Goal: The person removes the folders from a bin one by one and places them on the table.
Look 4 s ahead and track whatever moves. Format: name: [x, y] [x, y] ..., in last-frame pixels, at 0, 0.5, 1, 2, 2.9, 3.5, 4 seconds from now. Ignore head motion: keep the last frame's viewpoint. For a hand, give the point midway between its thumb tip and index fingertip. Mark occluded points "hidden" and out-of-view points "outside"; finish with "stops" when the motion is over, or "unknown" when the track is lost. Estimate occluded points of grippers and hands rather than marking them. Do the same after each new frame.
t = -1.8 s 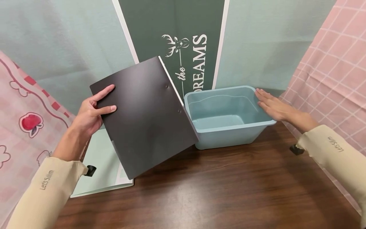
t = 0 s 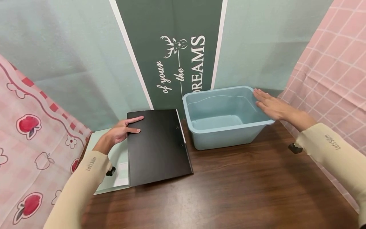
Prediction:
black folder: [158, 145] [160, 147] [161, 148] [163, 149] stops
left hand: [144, 124] [149, 128] [149, 129] [148, 129] [155, 136] [155, 142] [153, 142]

